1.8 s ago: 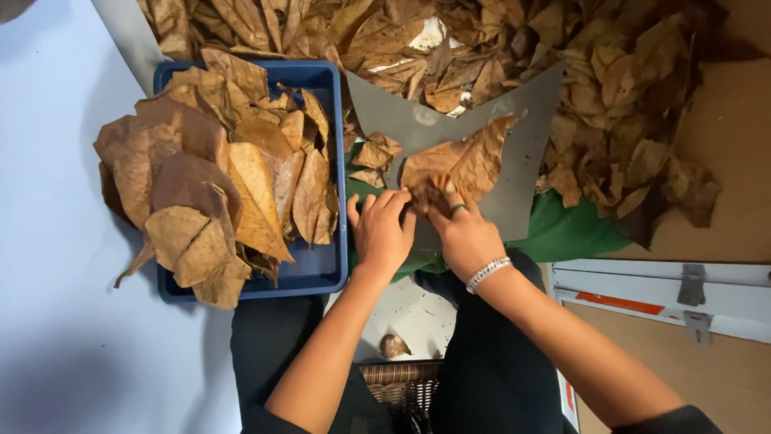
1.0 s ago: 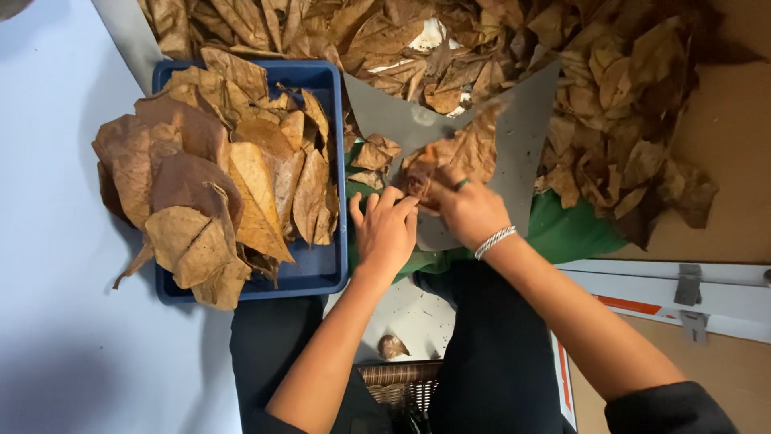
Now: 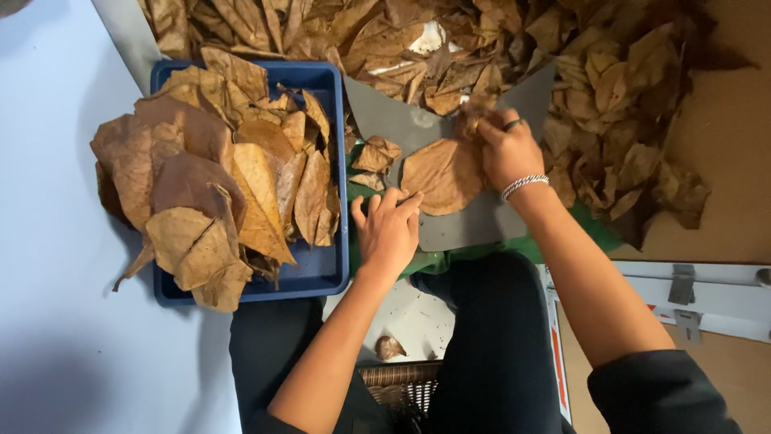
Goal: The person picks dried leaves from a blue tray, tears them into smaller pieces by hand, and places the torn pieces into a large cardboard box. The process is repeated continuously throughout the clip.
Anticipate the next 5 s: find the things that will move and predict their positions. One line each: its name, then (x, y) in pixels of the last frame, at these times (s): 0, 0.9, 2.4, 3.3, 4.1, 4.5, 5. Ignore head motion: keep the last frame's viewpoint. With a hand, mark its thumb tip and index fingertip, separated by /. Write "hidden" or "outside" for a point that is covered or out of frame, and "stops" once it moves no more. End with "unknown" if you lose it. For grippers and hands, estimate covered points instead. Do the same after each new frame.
crumpled orange cloth: (477, 121) (416, 175) (470, 150) (466, 146) (411, 174) (472, 118) (528, 184)
large tan dried leaf: (443, 172) (461, 150) (445, 170) (441, 169) (461, 145) (446, 169) (448, 161)
left hand: (415, 206)/(416, 209) (414, 212)/(415, 209) (420, 210)/(417, 200) (420, 208)/(416, 202) (418, 211)/(410, 211) (422, 209)/(419, 203) (436, 215)/(421, 197)
right hand: (488, 142)/(478, 127) (440, 201)/(426, 188) (479, 177)/(471, 174) (478, 171)/(467, 167) (431, 203)/(421, 196) (484, 140)/(475, 134) (527, 204)/(529, 186)

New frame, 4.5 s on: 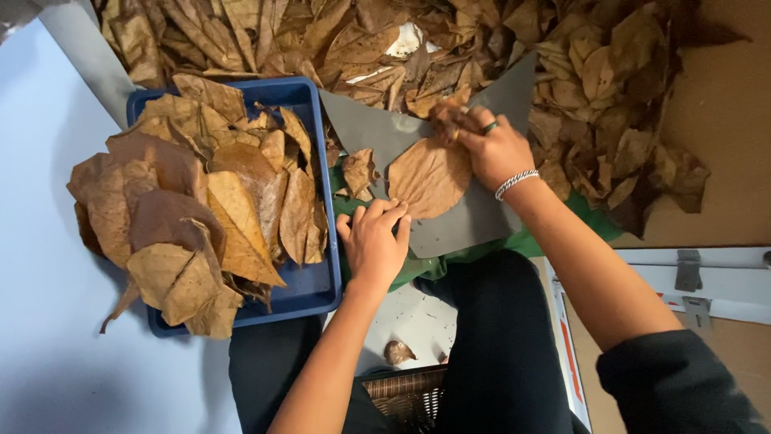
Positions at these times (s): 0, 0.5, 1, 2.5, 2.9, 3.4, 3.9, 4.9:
crumpled orange cloth: (452, 121) (514, 183) (508, 178) (529, 182) (471, 184) (490, 182) (490, 180) (505, 180)
large tan dried leaf: (430, 175) (431, 167) (440, 172) (466, 190) (461, 175) (483, 165) (414, 195) (420, 203)
grey notched mat: (438, 168) (438, 168) (438, 168) (437, 198) (426, 214) (425, 217) (425, 212) (449, 212)
left hand: (409, 217)/(406, 212) (424, 222)/(407, 205) (427, 216)/(420, 217) (465, 189)/(488, 179) (494, 162)/(433, 168) (472, 177)/(449, 161) (404, 222)/(383, 217) (398, 225)/(375, 219)
right hand: (466, 141)/(457, 137) (515, 203)/(516, 185) (508, 197)/(513, 183) (526, 198)/(534, 185) (476, 195)/(482, 177) (492, 189)/(501, 172) (499, 185)/(507, 165) (508, 204)/(505, 196)

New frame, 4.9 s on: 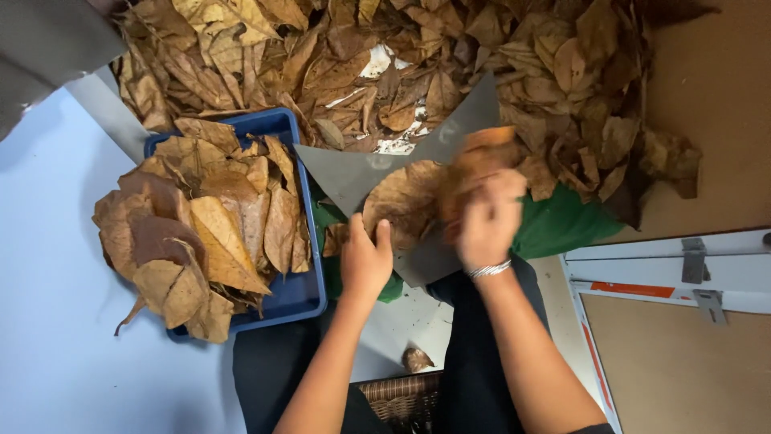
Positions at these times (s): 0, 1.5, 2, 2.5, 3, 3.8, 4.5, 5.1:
crumpled orange cloth: (478, 169) (445, 167) (411, 200) (404, 202) (409, 180) (395, 198) (416, 162) (415, 173)
large tan dried leaf: (407, 200) (412, 206) (423, 187) (437, 180) (444, 179) (432, 174) (408, 205) (408, 207)
left hand: (385, 222)/(367, 219) (402, 241)/(385, 214) (403, 239)/(384, 215) (403, 243)/(382, 223) (403, 238)/(384, 216) (386, 233)/(378, 218) (376, 227)/(380, 221) (380, 229)/(383, 223)
right hand: (485, 192)/(479, 184) (463, 189)/(463, 184) (420, 221)/(408, 207) (413, 240)/(394, 220) (422, 215)/(410, 192) (423, 227)/(400, 212) (442, 196)/(425, 173) (445, 218)/(427, 185)

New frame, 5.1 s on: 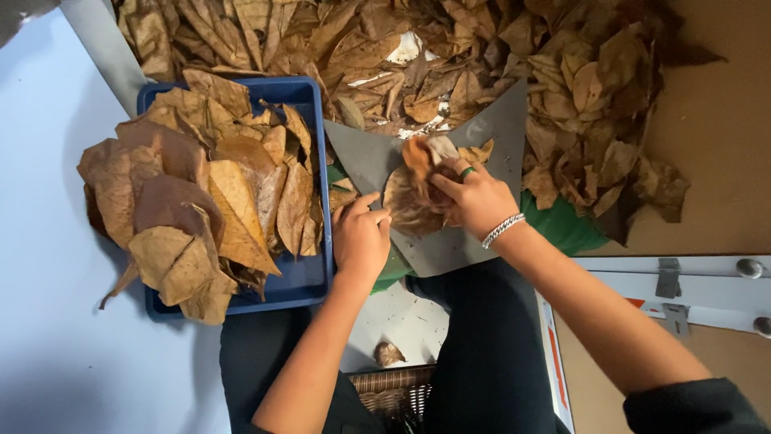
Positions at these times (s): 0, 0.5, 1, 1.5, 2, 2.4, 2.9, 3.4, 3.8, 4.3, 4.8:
crumpled orange cloth: (426, 166) (456, 141) (426, 163) (402, 190) (400, 174) (463, 132) (445, 154) (407, 188) (485, 157) (484, 214) (471, 206)
large tan dried leaf: (417, 199) (422, 187) (420, 192) (442, 165) (448, 165) (422, 185) (419, 188) (442, 161) (427, 186) (445, 190) (322, 197)
left hand: (386, 218)/(389, 213) (387, 218)/(390, 217) (388, 217)/(392, 218) (387, 219)/(389, 219) (388, 220)/(388, 219) (387, 215)/(390, 218) (389, 218)/(391, 220) (390, 217)/(390, 218) (391, 214)/(392, 216) (400, 212)/(390, 216) (198, 183)/(198, 195)
right hand: (450, 214)/(437, 180) (474, 176)/(463, 163) (443, 200)/(444, 195) (410, 229)/(413, 214) (397, 212)/(396, 194) (459, 160)/(464, 146) (447, 178)/(445, 163) (415, 221)/(411, 200) (481, 173)/(487, 140) (497, 223)/(508, 204) (484, 205)/(494, 191)

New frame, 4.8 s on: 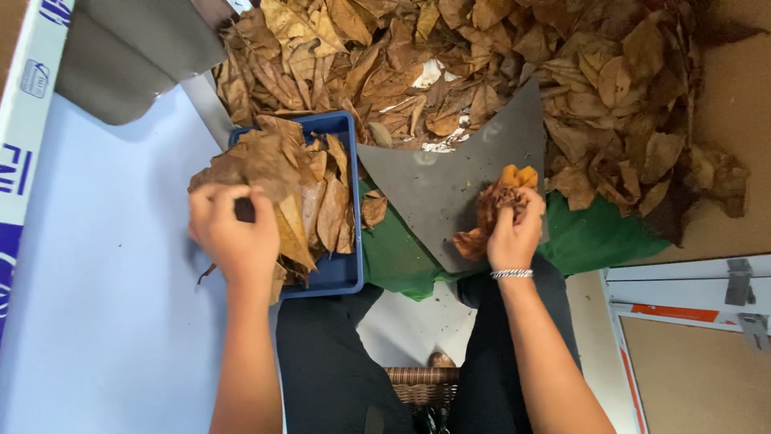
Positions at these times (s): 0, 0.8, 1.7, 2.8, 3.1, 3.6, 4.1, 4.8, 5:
crumpled orange cloth: (496, 209) (508, 213) (488, 225) (483, 229) (485, 228) (485, 231) (499, 216) (486, 216) (488, 215)
large tan dried leaf: (255, 169) (293, 171) (306, 163) (325, 123) stops
small brown dried leaf: hidden hidden hidden hidden hidden hidden (346, 205) (373, 204) (368, 189)
bunch of brown dried leaves: (217, 211) (217, 211) (217, 211) (247, 232) (241, 203) (240, 203) (249, 202) stops
left hand: (251, 192)/(249, 199) (365, 222)/(332, 188) (328, 177)/(331, 184) (267, 276)/(241, 278) (236, 251)/(212, 245) (241, 247)/(192, 233) (378, 232)/(369, 215) (376, 193)/(372, 196) (354, 177)/(351, 176)
right hand: (510, 207)/(519, 192) (524, 208)/(529, 194) (505, 220)/(506, 208) (500, 223)/(500, 212) (500, 221)/(501, 210) (499, 224)/(501, 213) (509, 219)/(513, 203) (500, 221)/(503, 202) (499, 220)/(501, 202)

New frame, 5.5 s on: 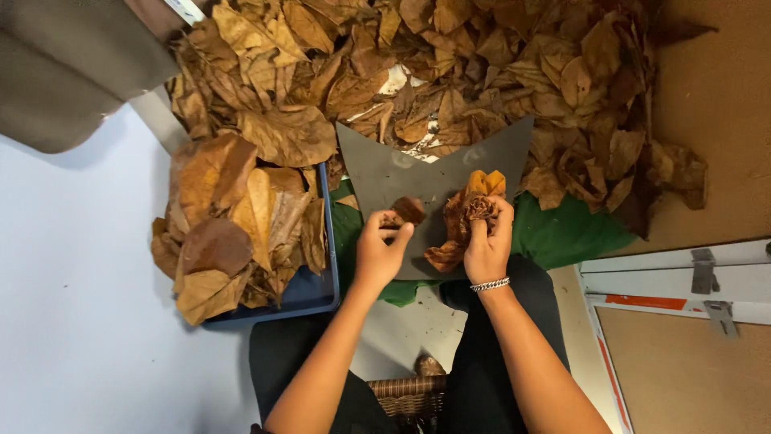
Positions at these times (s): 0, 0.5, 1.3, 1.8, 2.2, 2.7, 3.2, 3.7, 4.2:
crumpled orange cloth: (467, 217) (435, 222) (437, 221) (422, 204) (445, 195) (458, 201) (444, 200) (451, 194) (437, 206)
small brown dried leaf: (407, 211) (409, 226) (422, 227) (417, 224) (418, 222) (425, 217) (424, 217) (426, 213) (424, 222)
left hand: (410, 228)/(396, 219) (410, 233)/(404, 226) (419, 230)/(422, 213) (420, 235)/(417, 225) (419, 238)/(418, 215) (418, 235)/(418, 210) (421, 236)/(418, 213) (423, 236)/(421, 212) (424, 236)/(424, 220)
right hand: (483, 219)/(486, 201) (443, 232)/(439, 216) (439, 230)/(430, 216) (430, 230)/(420, 212) (439, 208)/(452, 197) (465, 223)/(465, 206) (457, 228)/(448, 211) (461, 211)/(454, 202) (447, 230)/(435, 211)

